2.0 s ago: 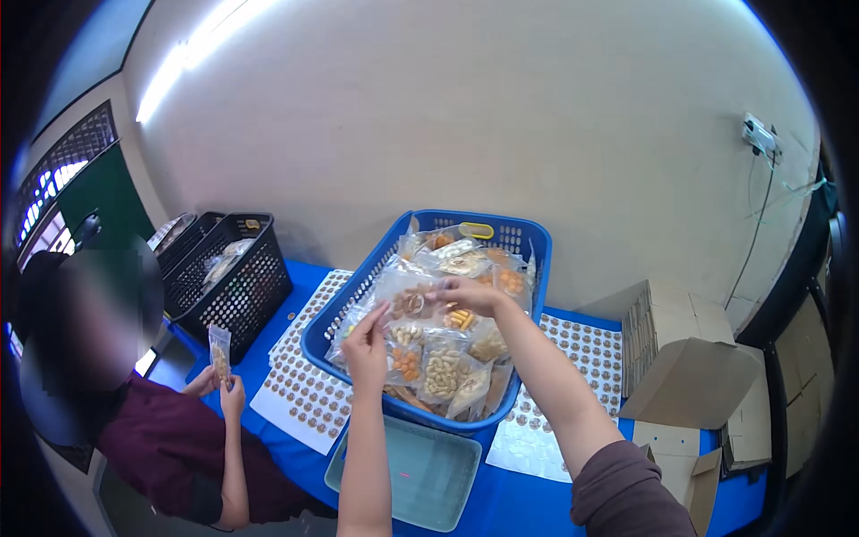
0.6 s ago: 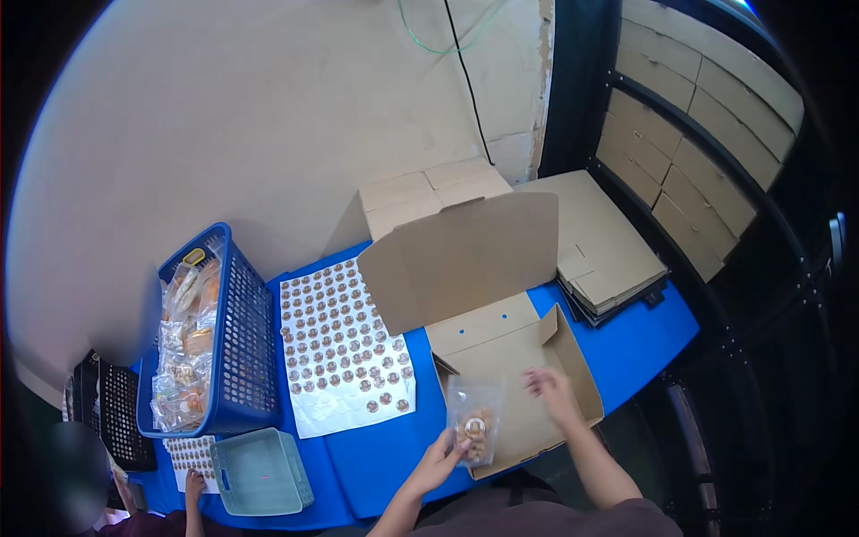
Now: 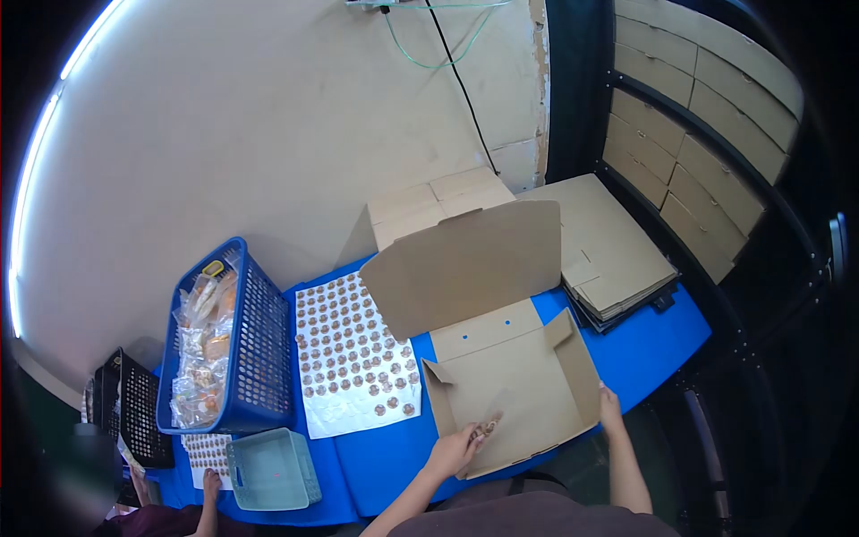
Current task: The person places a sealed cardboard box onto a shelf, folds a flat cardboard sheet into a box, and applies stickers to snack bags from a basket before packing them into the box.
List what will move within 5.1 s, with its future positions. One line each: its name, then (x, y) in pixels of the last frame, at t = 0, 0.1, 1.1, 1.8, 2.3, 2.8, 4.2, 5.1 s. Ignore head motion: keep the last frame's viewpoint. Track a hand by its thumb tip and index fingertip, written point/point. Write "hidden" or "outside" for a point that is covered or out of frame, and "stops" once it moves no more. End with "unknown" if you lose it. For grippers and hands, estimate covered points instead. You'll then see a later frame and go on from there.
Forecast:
clear bag of brown snacks: (483, 430) (483, 424) (407, 443) (349, 472) (381, 463) (416, 456) (407, 445) (417, 451)
left hand: (480, 438)/(474, 427) (480, 434)/(474, 420) (402, 452)/(402, 438) (338, 479)/(338, 470) (375, 476)/(374, 465) (407, 464)/(406, 454) (404, 450)/(400, 440) (422, 469)/(408, 450)
right hand: (599, 384)/(590, 387) (599, 378)/(592, 381) (420, 453)/(417, 429) (355, 482)/(350, 469) (378, 460)/(376, 453) (416, 458)/(407, 449) (406, 449)/(402, 440) (423, 420)/(419, 430)

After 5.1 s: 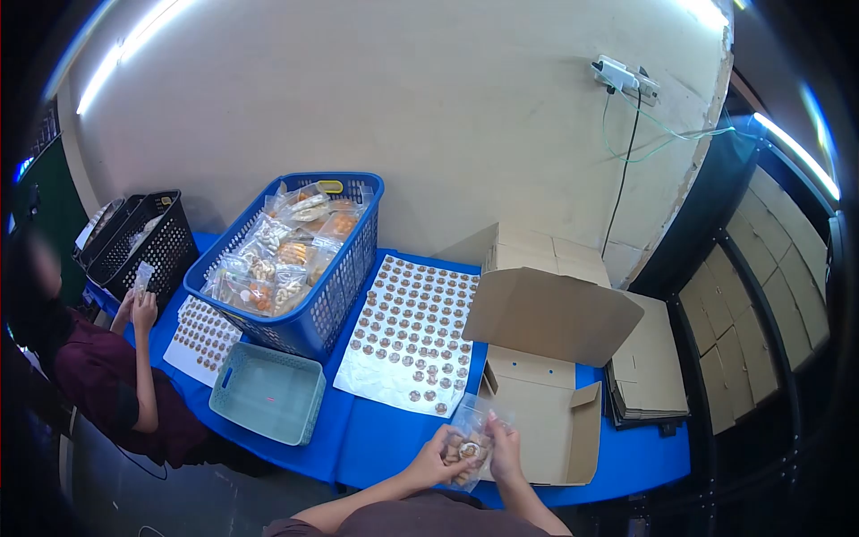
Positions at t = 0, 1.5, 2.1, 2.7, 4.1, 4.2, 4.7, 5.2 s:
clear bag of brown snacks: (471, 442) (471, 443) (460, 434) (452, 430) (440, 431) (444, 439) (470, 424) (429, 422)
left hand: (470, 458)/(463, 438) (464, 448)/(472, 434) (472, 443)/(469, 415) (450, 440)/(454, 426) (450, 454)/(448, 416) (443, 445)/(448, 428) (428, 431)/(441, 409) (440, 426)/(437, 408)
right hand: (492, 417)/(481, 424) (471, 440)/(472, 432) (468, 436)/(463, 423) (485, 413)/(469, 407) (452, 436)/(455, 407) (454, 431)/(464, 404) (500, 410)/(484, 401) (472, 428)/(473, 396)

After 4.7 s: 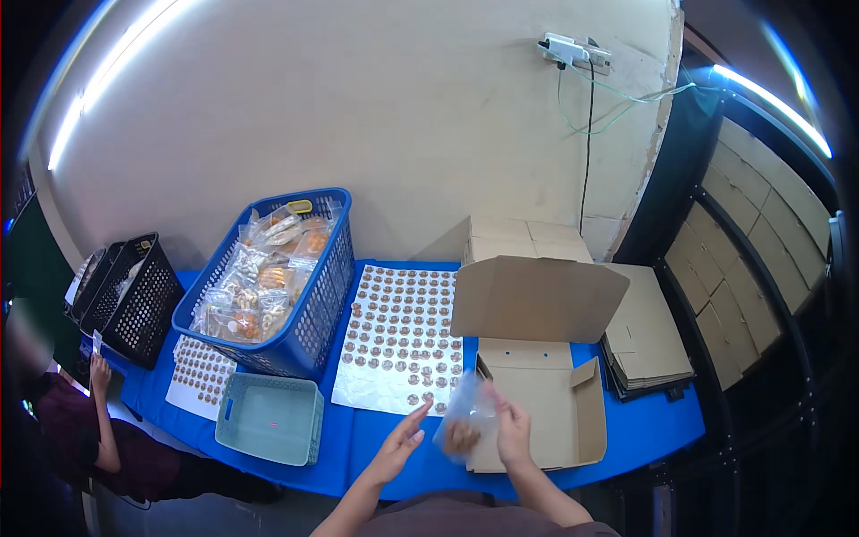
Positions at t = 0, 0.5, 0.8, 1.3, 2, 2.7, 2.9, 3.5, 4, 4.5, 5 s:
clear bag of brown snacks: (464, 420) (423, 424) (437, 435) (507, 429) (498, 442) (492, 442) (490, 442) (491, 441) (491, 441) (492, 436) (492, 432)
clear bag of orange snacks: (243, 324) (243, 324) (243, 324) (243, 324) (245, 323) (244, 315) (240, 308) (265, 326) stops
left hand: (423, 432)/(434, 409) (434, 426)/(429, 408) (435, 431)/(442, 422) (244, 373)/(244, 360) (255, 320)/(242, 310) (232, 307)/(222, 308) (239, 299)/(235, 294) (270, 332)/(260, 330) (246, 312)/(211, 294) (231, 301)/(210, 274) (248, 298)/(242, 305)
right hand: (492, 401)/(476, 395) (464, 423)/(462, 392) (449, 440)/(443, 433) (521, 425)/(518, 427) (520, 438)/(530, 427) (506, 449)/(510, 447) (506, 448)/(508, 446) (504, 447)/(508, 443) (504, 444)/(509, 441) (511, 421)/(507, 420) (513, 423)/(511, 418)

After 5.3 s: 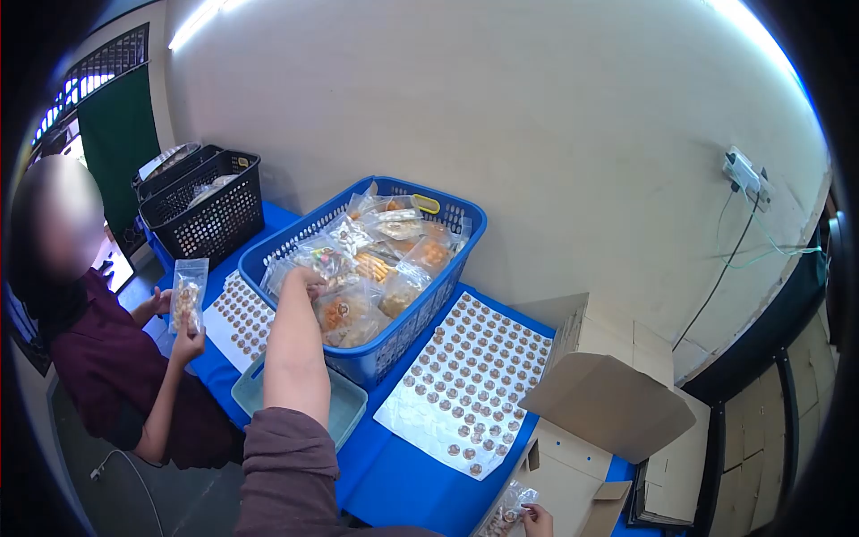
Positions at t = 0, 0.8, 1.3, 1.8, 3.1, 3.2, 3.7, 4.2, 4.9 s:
clear bag of brown snacks: (509, 511) (511, 522) outside stops
clear bag of pale stick snacks: hidden (450, 291) (500, 515) (500, 510) (500, 523) (504, 522) (519, 519) (513, 519) (543, 510)
left hand: (325, 282)/(320, 287) (432, 346)/(429, 340) (492, 536)/(496, 505) (491, 522)/(495, 507) (496, 516)/(499, 508) (497, 518)/(498, 505) (509, 534)/(512, 504) (503, 535)/(515, 505) (492, 501)/(497, 474)
right hand: (524, 512)/(525, 506) (542, 498)/(540, 492) (496, 528)/(507, 514) (501, 528)/(501, 508) (503, 528)/(504, 514) (504, 530)/(505, 516) (520, 521)/(518, 513) (540, 505)/(537, 504) (568, 521)/(558, 505)

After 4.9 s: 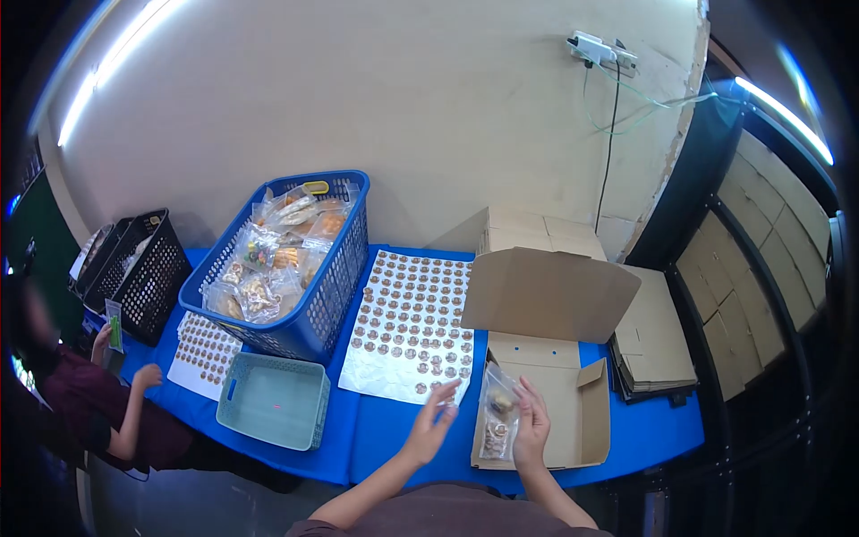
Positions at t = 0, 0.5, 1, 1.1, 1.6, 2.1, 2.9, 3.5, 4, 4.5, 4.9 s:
clear bag of pale stick snacks: (501, 396) (479, 441) (510, 397) (523, 390) (478, 426) (484, 415) (473, 432) (468, 437) (463, 425) (467, 417) (466, 430)
left hand: (450, 406)/(447, 381) (466, 428)/(477, 421) (464, 422)/(470, 396) (479, 434)/(479, 399) (473, 426)/(479, 423) (473, 428)/(474, 413) (461, 425)/(452, 409) (454, 422)/(458, 420) (444, 433)/(442, 389) (461, 426)/(462, 410) (447, 417)/(459, 416)
right hand: (529, 398)/(515, 388) (479, 425)/(493, 401) (548, 395)/(537, 382) (552, 396)/(543, 383) (483, 425)/(483, 409) (489, 423)/(485, 404) (487, 421)/(476, 421) (484, 423)/(485, 415) (460, 434)/(461, 427) (467, 419)/(484, 395) (478, 410)/(465, 409)

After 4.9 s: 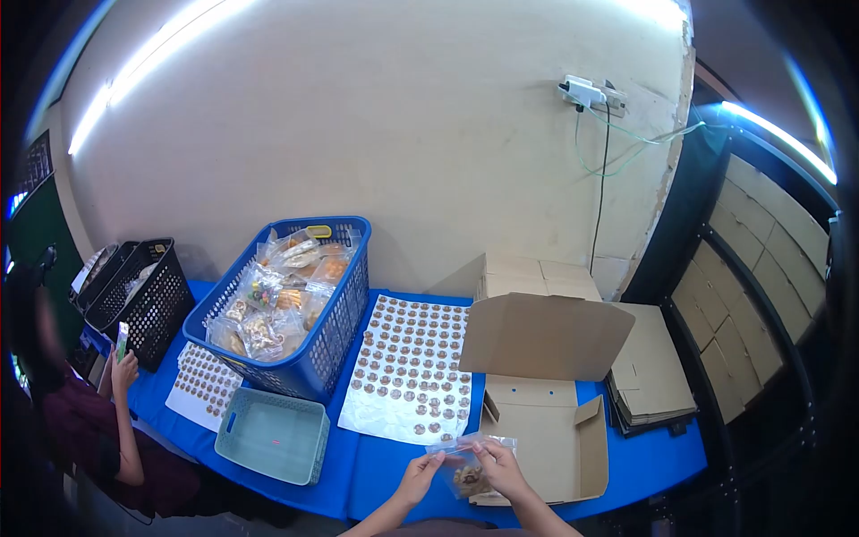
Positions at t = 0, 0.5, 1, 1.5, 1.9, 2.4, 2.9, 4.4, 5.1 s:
clear bag of pale stick snacks: (463, 467) (454, 453) (446, 473) (499, 458) (529, 464) (528, 470) (543, 443) (455, 471) (468, 469)
clear bag of yellowish snacks: hidden hidden hidden hidden hidden hidden (227, 336) (468, 419) (280, 332)
left hand: (444, 455)/(456, 454) (445, 457)/(455, 455) (457, 485)/(451, 463) (404, 455)/(406, 443) (341, 449)/(332, 434) (303, 416)/(293, 396) (241, 344)/(243, 342) (439, 432)/(453, 423) (263, 336)/(262, 341)
right hand: (474, 448)/(462, 448) (464, 467)/(461, 454) (468, 466)/(458, 469) (517, 437)/(508, 443) (533, 458)/(539, 455) (547, 468)/(546, 471) (548, 456)/(551, 451) (492, 477)/(502, 440) (445, 415)/(438, 412)

